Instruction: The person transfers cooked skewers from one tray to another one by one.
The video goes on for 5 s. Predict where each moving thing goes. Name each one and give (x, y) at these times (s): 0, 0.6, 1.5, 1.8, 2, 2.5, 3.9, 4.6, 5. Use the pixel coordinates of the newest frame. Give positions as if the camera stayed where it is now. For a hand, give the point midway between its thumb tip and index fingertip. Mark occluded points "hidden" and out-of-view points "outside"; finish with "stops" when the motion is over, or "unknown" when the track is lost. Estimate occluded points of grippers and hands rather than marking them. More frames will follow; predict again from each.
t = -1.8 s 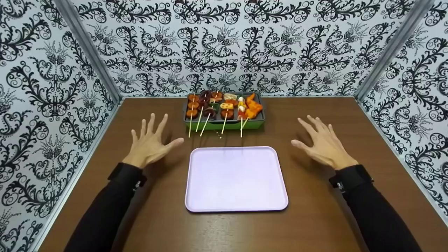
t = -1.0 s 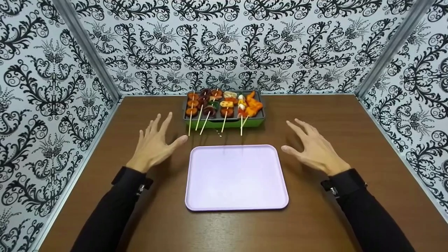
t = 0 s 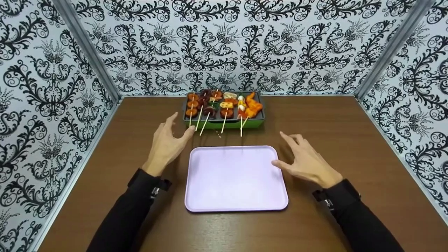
skewer of three orange slices: (192, 105) (192, 105) (192, 105) (192, 105) (192, 105) (192, 105) (193, 99) (217, 105) (229, 114)
left hand: (185, 122) (190, 122) (189, 120) (189, 123) (189, 125) (193, 128) (194, 126) (215, 139) (227, 150)
right hand: (278, 149) (277, 154) (275, 160) (275, 161) (277, 162) (279, 166) stops

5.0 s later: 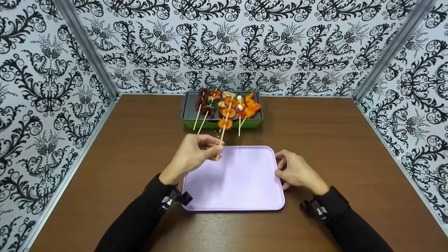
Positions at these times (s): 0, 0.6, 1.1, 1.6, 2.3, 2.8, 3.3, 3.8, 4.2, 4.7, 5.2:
skewer of three orange slices: (227, 113) (251, 136) (261, 158) (266, 165) stops
left hand: (224, 150) (245, 174) (257, 196) (267, 203) (274, 207) (269, 199) (257, 172) (240, 150) (225, 133) (214, 122) (203, 118)

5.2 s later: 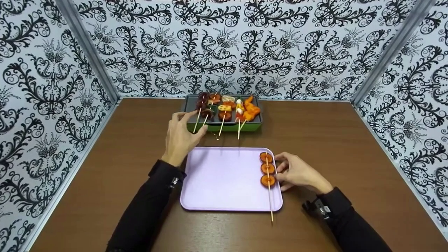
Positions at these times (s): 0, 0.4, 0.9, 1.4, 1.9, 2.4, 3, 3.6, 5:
dark red octopus skewer: (202, 102) (202, 102) (202, 102) (202, 101) (201, 102) (201, 98) (208, 95) (219, 98) (249, 126)
left hand: (203, 121) (198, 119) (197, 120) (197, 126) (198, 128) (199, 127) (204, 128) (213, 135) (238, 165)

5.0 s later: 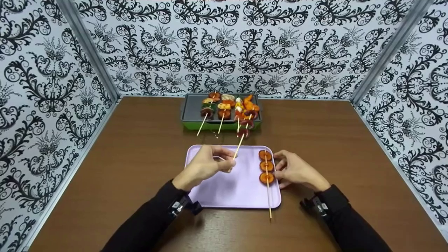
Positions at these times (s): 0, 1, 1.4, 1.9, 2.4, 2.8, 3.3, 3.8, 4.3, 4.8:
dark red octopus skewer: (248, 123) (253, 152) (251, 160) (252, 164) stops
left hand: (237, 163) (247, 193) (249, 201) (255, 207) (257, 208) (251, 197) (243, 177) (237, 164) (222, 141) (211, 130)

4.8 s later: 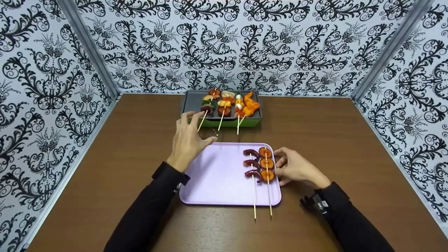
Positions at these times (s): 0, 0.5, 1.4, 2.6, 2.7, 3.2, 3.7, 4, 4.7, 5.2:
left hand: (211, 127) (209, 121) (204, 122) (205, 127) (205, 127) (207, 128) (205, 128) (204, 127) stops

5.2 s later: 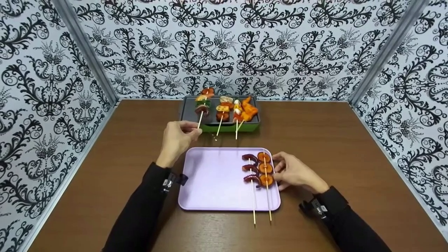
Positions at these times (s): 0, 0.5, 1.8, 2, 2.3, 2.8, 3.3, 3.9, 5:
mixed shrimp and green pepper skewer: (204, 102) (212, 100) (227, 117) (231, 123) (238, 132) (246, 142) (244, 153) (237, 161) (234, 167)
left hand: (201, 131) (207, 132) (221, 155) (224, 161) (229, 172) (234, 184) (233, 194) (232, 204) (236, 209)

